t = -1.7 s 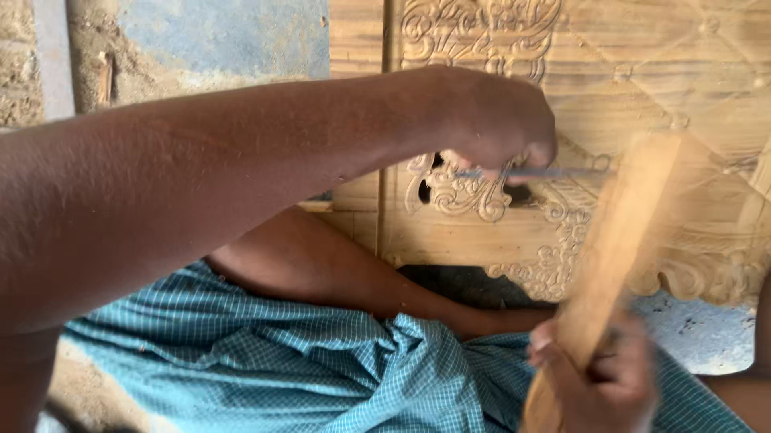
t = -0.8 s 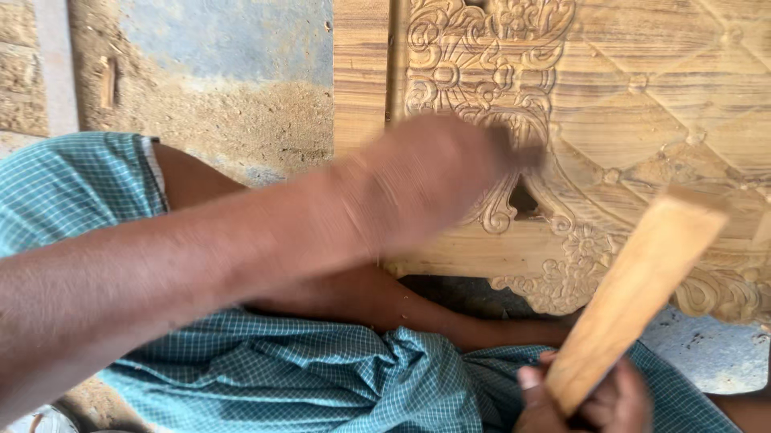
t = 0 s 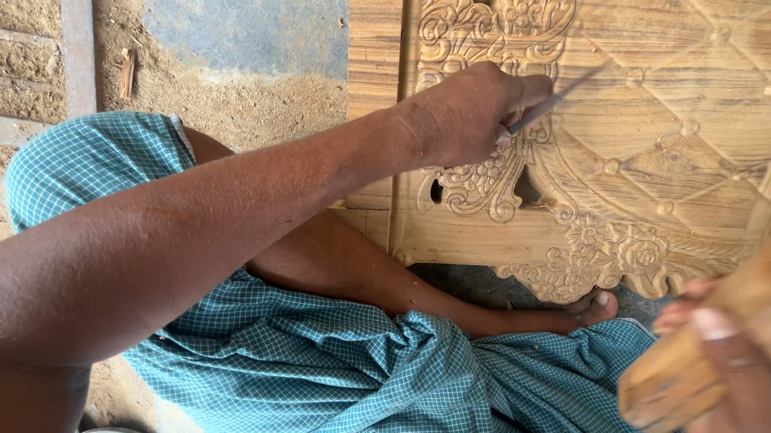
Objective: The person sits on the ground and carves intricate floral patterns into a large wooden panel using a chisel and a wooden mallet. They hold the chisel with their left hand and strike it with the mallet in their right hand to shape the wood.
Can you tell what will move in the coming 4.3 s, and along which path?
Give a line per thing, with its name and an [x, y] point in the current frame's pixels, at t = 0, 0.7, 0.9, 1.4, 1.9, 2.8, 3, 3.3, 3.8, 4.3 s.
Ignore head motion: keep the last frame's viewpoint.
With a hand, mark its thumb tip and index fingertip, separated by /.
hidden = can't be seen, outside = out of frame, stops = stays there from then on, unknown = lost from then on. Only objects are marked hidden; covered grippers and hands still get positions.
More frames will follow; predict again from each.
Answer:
thin metal chisel: [541, 108] [553, 130] [547, 143] [559, 144] [548, 186] [449, 82] [417, 48] [469, 67] [518, 88] [531, 96]
wooden block mallet: [711, 343] [712, 212] [637, 225] [672, 284] [684, 370] [570, 296] [580, 302] [573, 290] [609, 262] [693, 214]
left hand: [501, 133]/[539, 105] [509, 141]/[531, 136] [511, 145]/[548, 136] [519, 152]/[548, 154] [520, 179]/[535, 187] [464, 72]/[468, 50] [419, 76]/[422, 54] [444, 98]/[465, 92] [474, 120]/[516, 96] [483, 130]/[523, 106]
right hand: [662, 316]/[697, 290] [654, 285]/[658, 264] [617, 299]/[657, 261] [613, 312]/[653, 293] [578, 331]/[620, 327] [546, 307]/[545, 288] [558, 309]/[555, 295] [551, 296]/[544, 287] [574, 313]/[579, 276] [639, 264]/[669, 223]

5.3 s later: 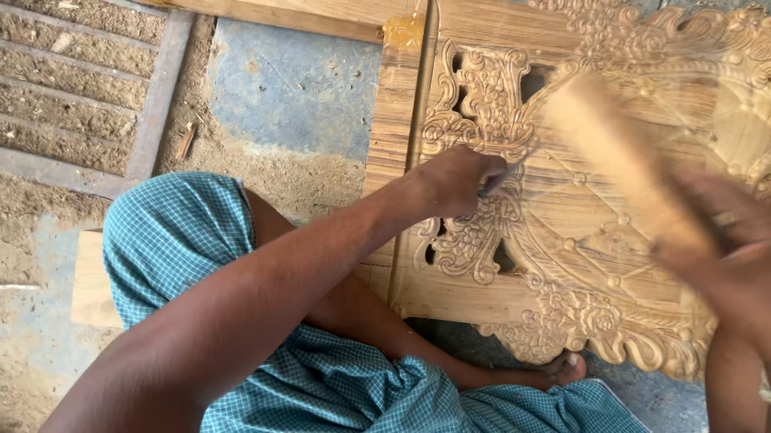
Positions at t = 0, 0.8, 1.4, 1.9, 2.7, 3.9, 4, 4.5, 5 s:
thin metal chisel: [496, 179] [443, 175] [422, 189] [411, 224] hidden [409, 255] [409, 248] [409, 216] [408, 186]
wooden block mallet: [651, 186] [577, 157] [538, 144] [527, 211] [506, 242] [560, 220] [542, 227] [527, 226] [514, 170]
left hand: [469, 199]/[492, 193] [446, 211]/[446, 183] [437, 209]/[429, 189] [430, 213]/[416, 200] [439, 234]/[423, 230] [435, 224]/[429, 232] [438, 226]/[431, 235] [441, 222]/[422, 224] [433, 199]/[427, 195]
right hand: [657, 240]/[686, 188] [585, 203]/[572, 115] [529, 196]/[549, 96] [518, 256]/[485, 164] [519, 269]/[474, 211] [582, 251]/[580, 168] [564, 253]/[559, 172] [543, 246]/[504, 195] [534, 217]/[519, 134]

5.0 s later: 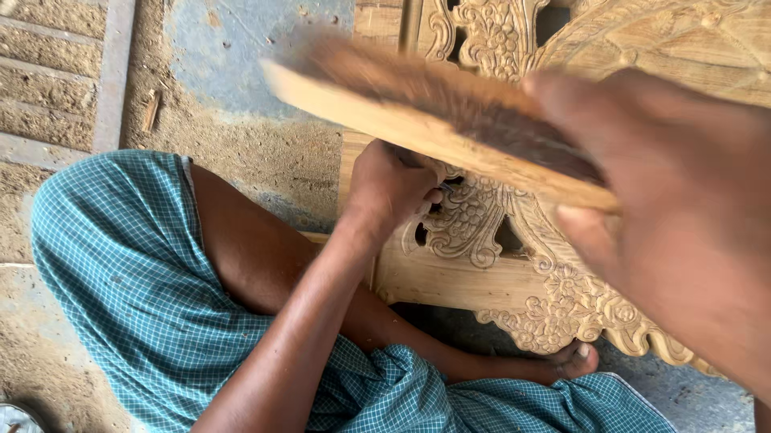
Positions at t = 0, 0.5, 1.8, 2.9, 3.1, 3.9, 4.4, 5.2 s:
thin metal chisel: [410, 158] [434, 139] [545, 177] [490, 191] [489, 191] [489, 218] [418, 77] [327, 19]
wooden block mallet: [530, 147] [586, 100] [739, 309] [640, 326] [619, 321] [579, 342] [586, 339] [596, 316]
left hand: [439, 171]/[432, 167] [463, 145]/[444, 148] [507, 189]/[515, 190] [557, 212]/[546, 191] [550, 218]/[544, 197] [518, 271]/[537, 254] [428, 151]/[490, 140] outside
right hand: [553, 207]/[539, 98] [577, 164]/[592, 42] [644, 326]/[696, 271] [582, 347]/[643, 340] [570, 348]/[601, 323] [529, 356]/[594, 330] [550, 359]/[612, 346] [551, 317]/[643, 313]

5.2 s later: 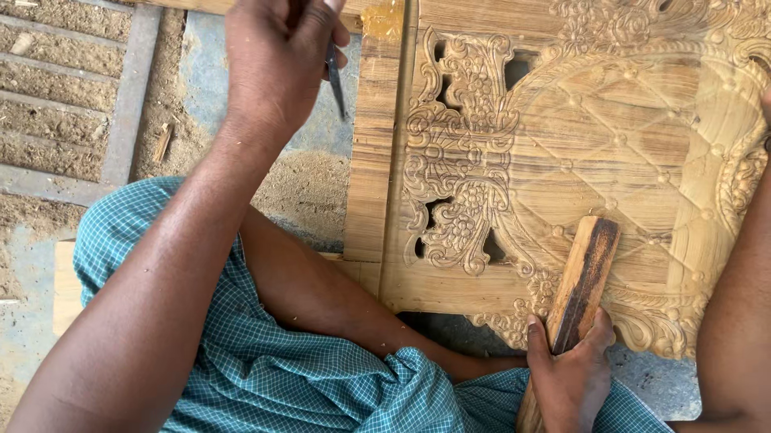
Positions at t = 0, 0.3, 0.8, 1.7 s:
thin metal chisel: [333, 70] hidden hidden [494, 165]
left hand: outside/[338, 13] [399, 152]/[411, 146] [488, 381]/[490, 368] [486, 186]/[501, 165]
right hand: [531, 324]/[607, 313] [529, 324]/[601, 311] [526, 323]/[592, 311] [534, 329]/[577, 329]

